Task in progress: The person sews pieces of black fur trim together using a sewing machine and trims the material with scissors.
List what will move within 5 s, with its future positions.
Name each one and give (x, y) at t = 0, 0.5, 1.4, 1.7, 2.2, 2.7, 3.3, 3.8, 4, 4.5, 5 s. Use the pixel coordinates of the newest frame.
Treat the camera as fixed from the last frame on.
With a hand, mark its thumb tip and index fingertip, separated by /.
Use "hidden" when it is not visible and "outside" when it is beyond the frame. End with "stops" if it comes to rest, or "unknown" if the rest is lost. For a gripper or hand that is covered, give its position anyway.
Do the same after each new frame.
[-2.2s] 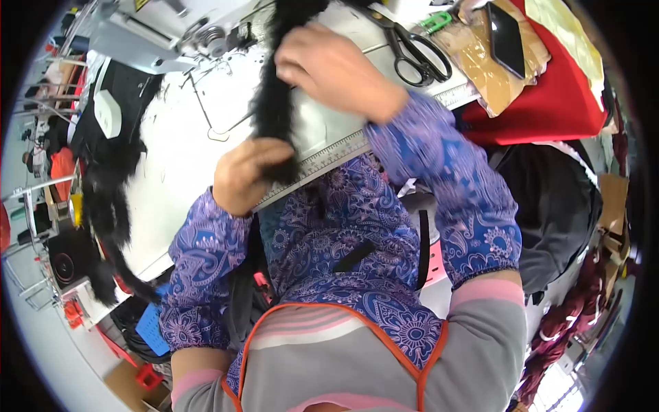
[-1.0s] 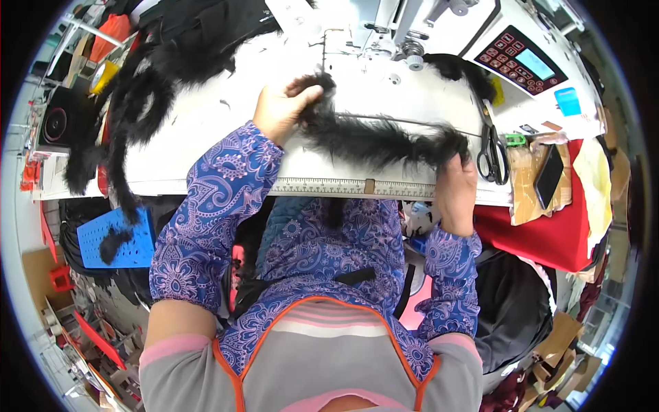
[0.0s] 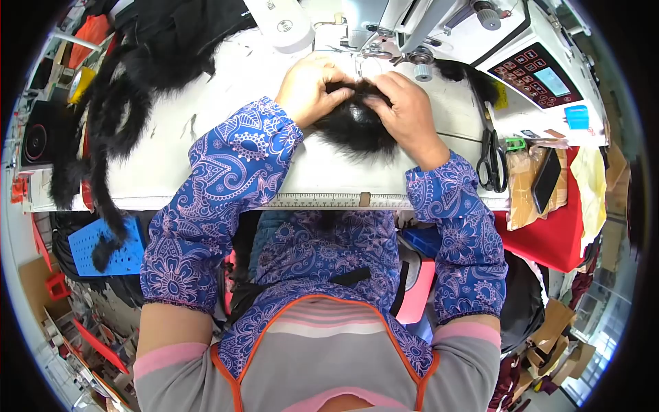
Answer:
black fur strip: (356, 126) (356, 123) (355, 111) (355, 107) (356, 105) (357, 103) (357, 104) (356, 105) (357, 104) (358, 103) (293, 102)
left hand: (347, 92)/(351, 81) (347, 92)/(350, 79) (346, 79)/(351, 67) (347, 73)/(351, 60) (350, 71)/(352, 60) (349, 67)/(350, 55) (348, 70)/(348, 58) (349, 69)/(348, 57) (350, 67)/(349, 55) (352, 69)/(346, 55) (284, 63)/(285, 50)
right hand: (366, 99)/(370, 88) (370, 99)/(368, 86) (369, 84)/(370, 70) (368, 76)/(373, 66) (371, 74)/(374, 67) (369, 68)/(373, 55) (369, 74)/(372, 65) (370, 72)/(373, 63) (367, 70)/(372, 61) (368, 70)/(378, 57) (433, 68)/(446, 61)

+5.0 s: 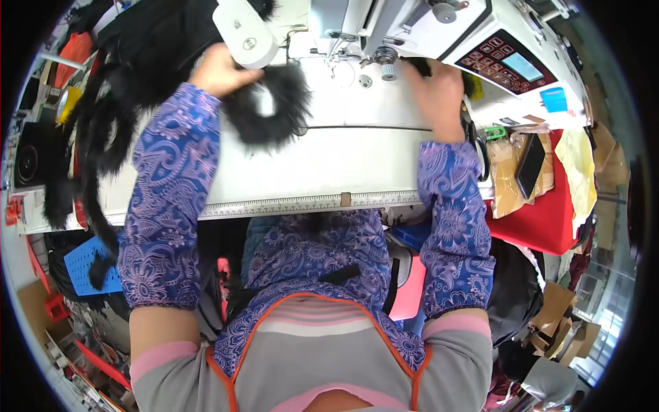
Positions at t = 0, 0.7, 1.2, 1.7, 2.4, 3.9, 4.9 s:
black fur strip: (270, 111) (226, 80) stops
black fur strip: (420, 68) (381, 107) (296, 132) (326, 139) (324, 134) (329, 111) (328, 109)
left hand: (260, 73)/(260, 60) (352, 148)/(373, 139) (227, 94)/(235, 89) (305, 105)/(311, 92) (317, 105)/(318, 90) (321, 77)/(324, 63) (323, 72)/(321, 59)
right hand: (405, 66)/(417, 57) (387, 152)/(387, 139) (373, 180)/(363, 159) (360, 129)/(357, 119) (347, 104)/(339, 92) (346, 76)/(351, 70) (342, 74)/(353, 67)

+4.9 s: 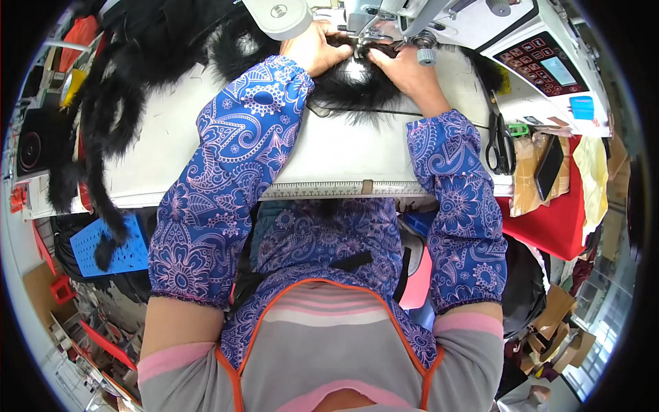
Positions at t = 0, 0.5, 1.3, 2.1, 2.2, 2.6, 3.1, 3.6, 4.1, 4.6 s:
black fur strip: (352, 91) (353, 92) (351, 90) (264, 70) (246, 54) (233, 55) stops
black fur strip: hidden hidden hidden hidden hidden (435, 77) (339, 94) (367, 129) (355, 115) (356, 115)
left hand: (347, 52)/(345, 38) (349, 58)/(351, 43) (347, 52)/(345, 38) (257, 29)/(250, 17) (225, 15)/(216, 3) (369, 124)/(372, 97) (247, 57)/(254, 47) (312, 67)/(309, 55) (343, 75)/(346, 63) (343, 72)/(345, 62)
right hand: (368, 54)/(379, 48) (369, 61)/(376, 52) (370, 54)/(381, 46) (431, 46)/(437, 40) (431, 43)/(438, 40) (378, 118)/(388, 110) (385, 130)/(381, 109) (437, 113)/(427, 97) (371, 80)/(371, 69) (372, 78)/(371, 66)

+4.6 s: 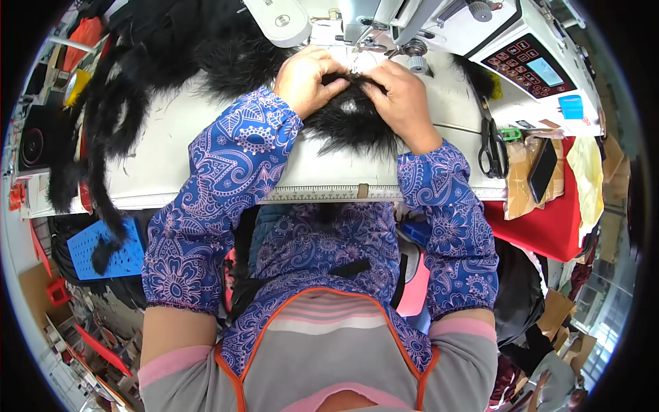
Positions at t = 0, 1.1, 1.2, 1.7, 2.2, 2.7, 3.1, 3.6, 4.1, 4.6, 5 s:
black fur strip: (352, 122) (351, 102) (351, 102) (352, 97) (355, 103) (353, 99) (353, 99) (248, 93) (255, 63) (242, 63) (242, 63)
black fur strip: (477, 76) (477, 76) (477, 76) (477, 76) (477, 76) (477, 76) (477, 76) (477, 76) (436, 111) (388, 152) (383, 127)
left hand: (340, 81)/(342, 71) (343, 63)/(347, 53) (343, 63)/(346, 53) (344, 61)/(345, 51) (345, 66)/(343, 55) (347, 61)/(343, 51) (347, 61)/(343, 50) (221, 56)/(224, 50) (255, 69)/(259, 51) (373, 169)/(391, 143) (302, 139)/(316, 131)
right hand: (368, 86)/(367, 75) (366, 66)/(367, 55) (366, 64)/(367, 54) (362, 61)/(370, 52) (364, 65)/(368, 56) (363, 61)/(371, 52) (364, 60)/(371, 52) (426, 95)/(430, 90) (480, 51)/(485, 48) (442, 158)/(432, 155) (463, 150)/(455, 132)

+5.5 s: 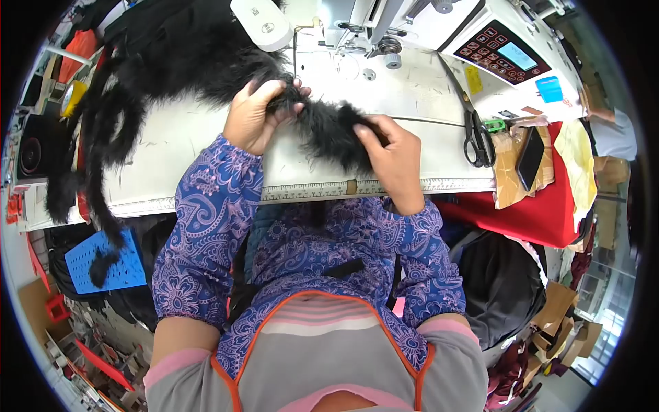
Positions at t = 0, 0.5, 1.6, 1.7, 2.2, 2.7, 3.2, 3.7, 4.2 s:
black fur strip: (329, 130) (336, 124) (341, 102) (341, 100) (340, 99) (341, 96) (340, 95) (308, 102) (353, 136)
left hand: (283, 78)/(289, 75) (317, 94)/(327, 80) (326, 73)/(329, 59) (326, 69)/(328, 56) (323, 71)/(330, 58) (325, 67)/(329, 54) (325, 68)/(327, 55) (290, 72)/(289, 56) (269, 95)/(267, 75)
right hand: (360, 130)/(364, 122) (349, 98)/(351, 88) (347, 71)/(351, 58) (347, 69)/(350, 57) (347, 69)/(351, 57) (347, 65)/(354, 56) (347, 65)/(354, 51) (368, 100)/(372, 90) unknown

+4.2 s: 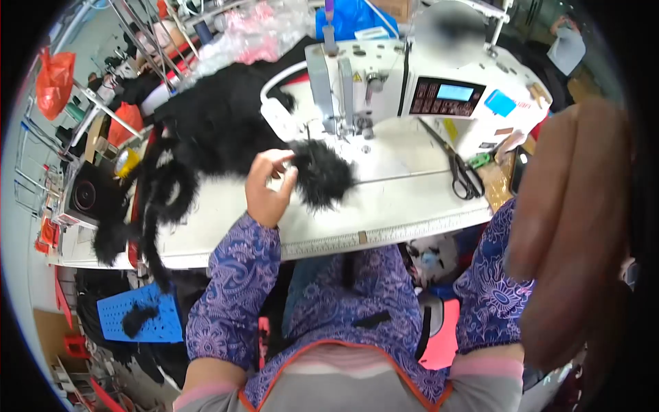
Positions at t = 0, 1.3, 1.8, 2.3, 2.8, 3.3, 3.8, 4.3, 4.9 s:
left hand: (292, 171)/(289, 157) (326, 140)/(320, 145) (336, 185)/(327, 186) (339, 141)/(341, 143) (328, 168)/(327, 156) (340, 132)/(341, 140) (336, 135)/(338, 142) (343, 137)/(343, 144) (338, 201)/(337, 194)
right hand: (618, 285)/(621, 213) (365, 186)/(361, 170) (349, 146)/(343, 142) (350, 201)/(351, 195) (346, 191)/(347, 189) (357, 186)/(357, 180) (354, 187)/(355, 183) (354, 189)/(356, 186) (343, 151)/(342, 153)

